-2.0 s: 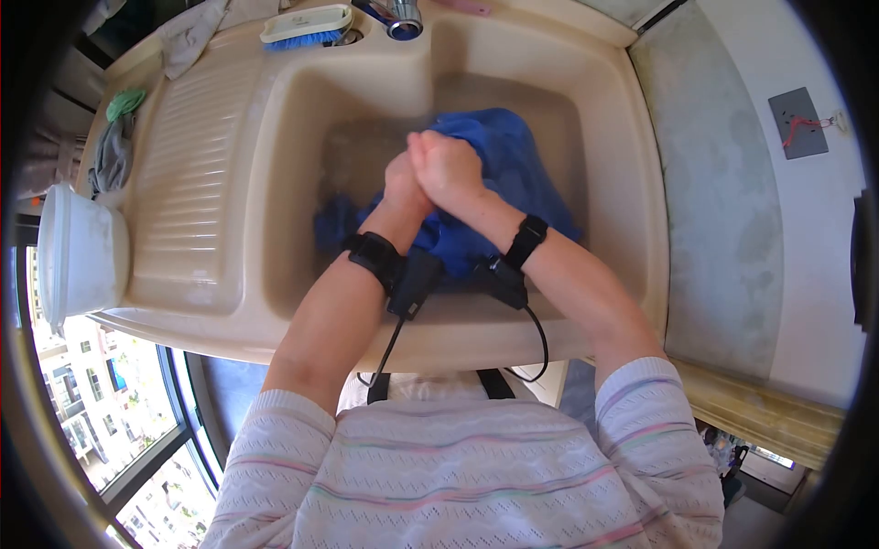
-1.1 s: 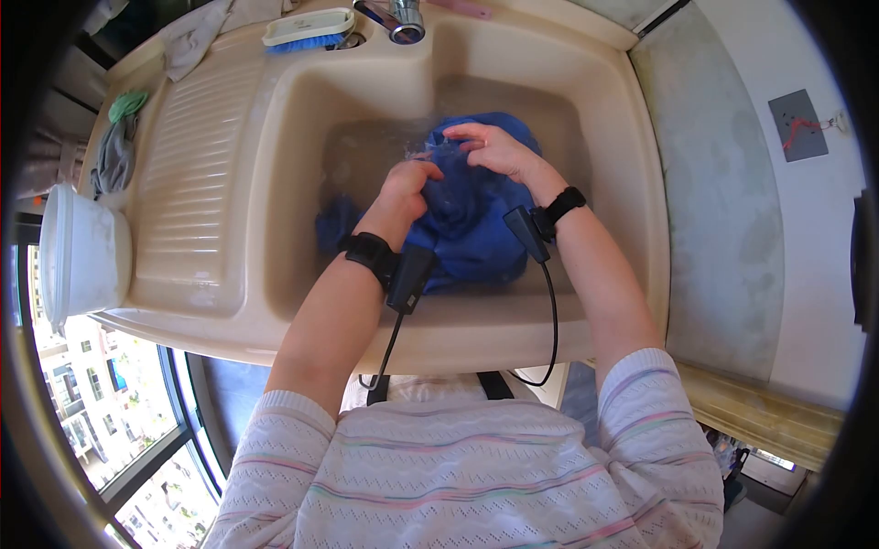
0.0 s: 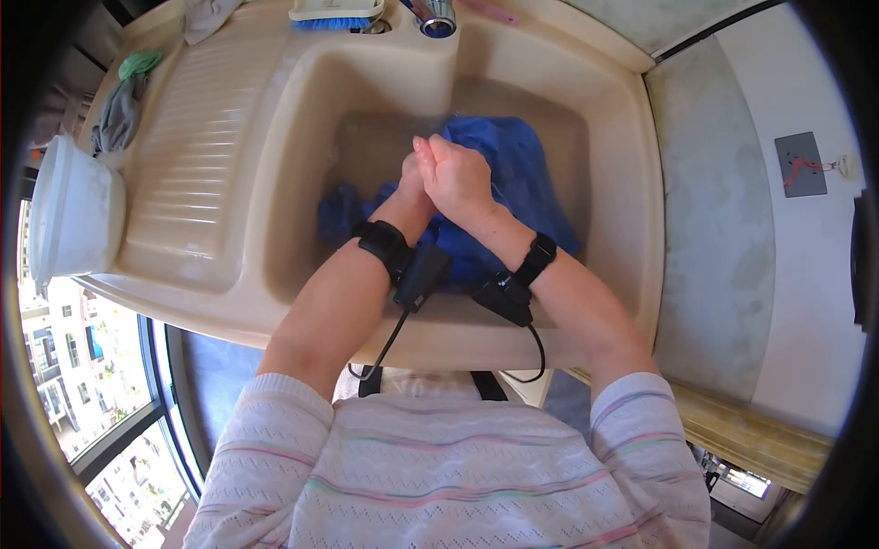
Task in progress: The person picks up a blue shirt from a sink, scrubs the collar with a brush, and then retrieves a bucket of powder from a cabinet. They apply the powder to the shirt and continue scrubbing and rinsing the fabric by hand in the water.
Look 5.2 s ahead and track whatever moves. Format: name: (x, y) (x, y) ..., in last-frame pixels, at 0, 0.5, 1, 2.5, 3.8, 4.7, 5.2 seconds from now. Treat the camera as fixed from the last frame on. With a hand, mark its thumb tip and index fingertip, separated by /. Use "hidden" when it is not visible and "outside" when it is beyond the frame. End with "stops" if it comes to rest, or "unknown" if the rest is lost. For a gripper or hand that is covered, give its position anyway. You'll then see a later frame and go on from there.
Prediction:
blue shirt: (497, 185) (477, 212) (491, 204) (459, 211) (219, 193) (208, 205) (205, 219)
white scrub brush with blue bristles: (336, 12) (336, 12) (336, 12) (336, 12) (318, 24) (328, 114) (183, 161)
left hand: (450, 150)/(458, 151) (466, 126)/(484, 142) (488, 155)/(493, 146) (452, 106)/(462, 116) (178, 237)/(180, 214) (186, 262)/(189, 239) (181, 261)/(184, 237)
right hand: (416, 144)/(431, 159) (480, 154)/(472, 158) (538, 122)/(523, 120) (469, 123)/(466, 135) (316, 28)/outside (299, 119)/(296, 76) (189, 183)/(172, 163)

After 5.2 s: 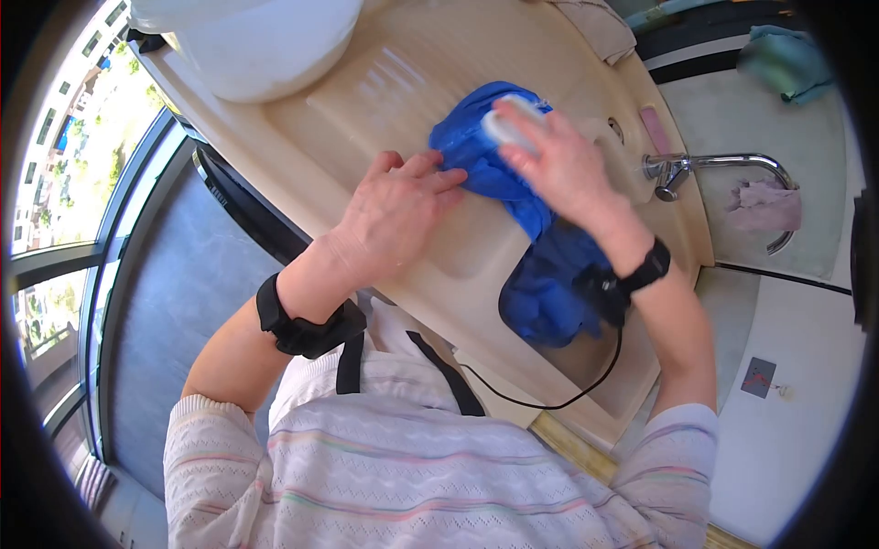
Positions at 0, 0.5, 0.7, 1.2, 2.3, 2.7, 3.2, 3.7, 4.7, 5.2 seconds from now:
blue shirt: (533, 220) (535, 218) (535, 217) (537, 215) (523, 122) (521, 117) (539, 217) (537, 217) (549, 244) (622, 330)
white scrub brush with blue bristles: (511, 124) (520, 119) (482, 160) (530, 115) (477, 149) (491, 146) (521, 122) (512, 132) (570, 82) (570, 82)
right hand: (509, 154)/(503, 112) (514, 147)/(508, 106) (487, 184)/(470, 141) (522, 145)/(516, 107) (476, 190)/(462, 143) (496, 181)/(481, 142) (517, 152)/(505, 113) (510, 166)/(496, 124) (547, 176)/(544, 169) (660, 316)/(651, 296)

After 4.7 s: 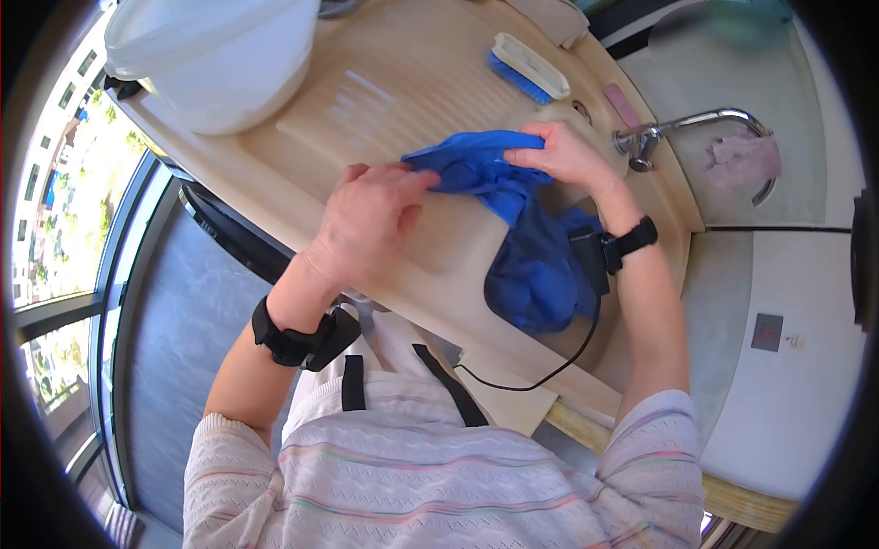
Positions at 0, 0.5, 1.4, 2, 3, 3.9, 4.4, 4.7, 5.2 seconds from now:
blue shirt: (522, 226) (614, 302) (579, 291) (596, 314) (591, 311) (582, 282) (585, 283) (592, 288) (584, 289)
left hand: (406, 215)/(436, 189) (609, 292)/(620, 244) (578, 233)/(588, 237) (588, 239)/(603, 239) (587, 232)/(601, 245) (600, 235)/(586, 241) (598, 233)/(597, 237) (601, 235)/(598, 239) (604, 235)/(606, 244)
right hand: (511, 162)/(509, 157) (650, 283)/(638, 265) (604, 225)/(597, 234) (613, 252)/(607, 257) (618, 251)/(612, 255) (606, 254)/(601, 251) (614, 244)/(606, 245) (635, 250)/(622, 246) (605, 232)/(603, 233)

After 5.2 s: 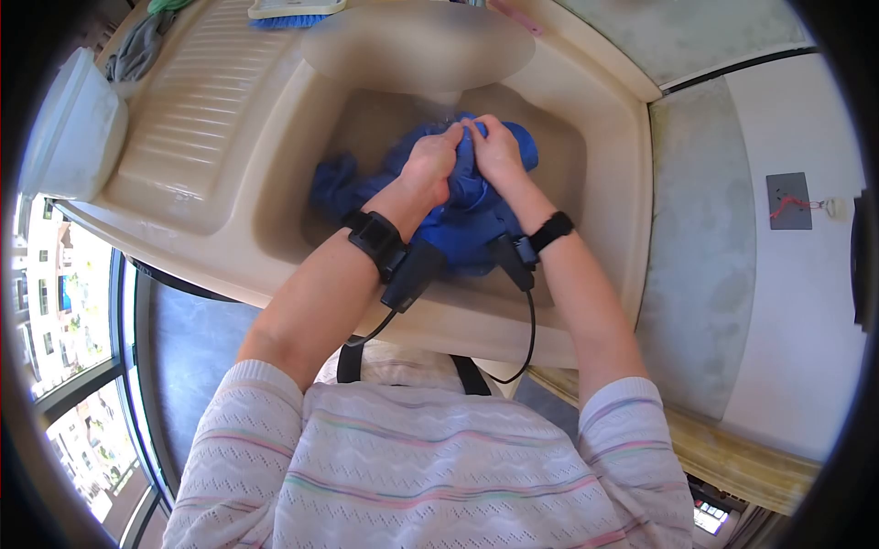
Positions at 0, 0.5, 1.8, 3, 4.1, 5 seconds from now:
blue shirt: (464, 203) (500, 183) (459, 223) (465, 204) (483, 190) (483, 189)
left hand: (456, 124)/(470, 136) (496, 209)/(490, 181) (437, 133)/(451, 134) (449, 122)/(462, 134) (454, 128)/(456, 118) (467, 142)/(465, 137)
right hand: (463, 121)/(473, 125) (610, 84)/(604, 70) (447, 134)/(453, 140) (461, 118)/(454, 123) (582, 127)/(576, 99) (557, 127)/(550, 127)

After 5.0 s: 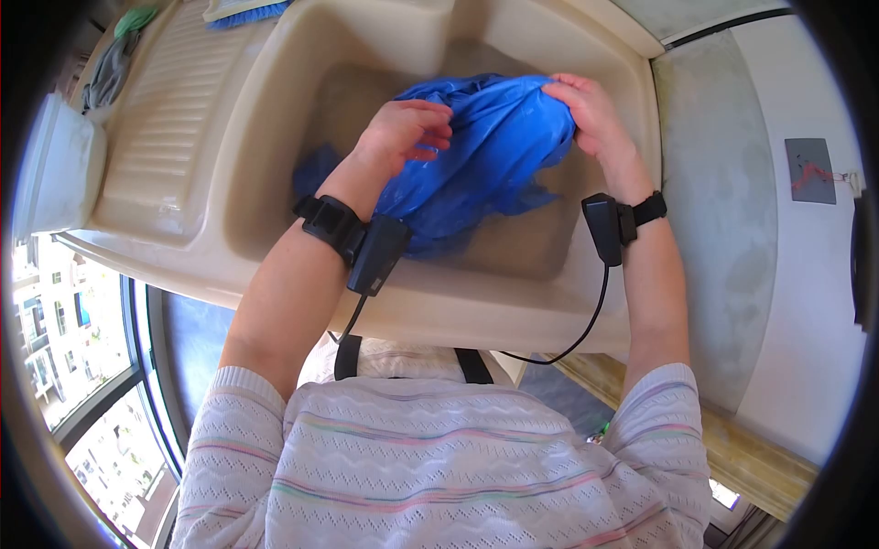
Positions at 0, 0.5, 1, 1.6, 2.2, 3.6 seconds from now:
blue shirt: (467, 162) (446, 161) (436, 148) (476, 133) (444, 158) (459, 153)
left hand: (442, 112)/(443, 107) (439, 83)/(447, 93) (374, 46)/(390, 49) outside/(362, 2) (369, 49)/(361, 45) (436, 91)/(435, 107)
right hand: (545, 86)/(537, 87) (478, 99)/(475, 88) (519, 131)/(507, 131) (731, 101)/(706, 85) (582, 81)/(575, 83) (588, 50)/(573, 49)

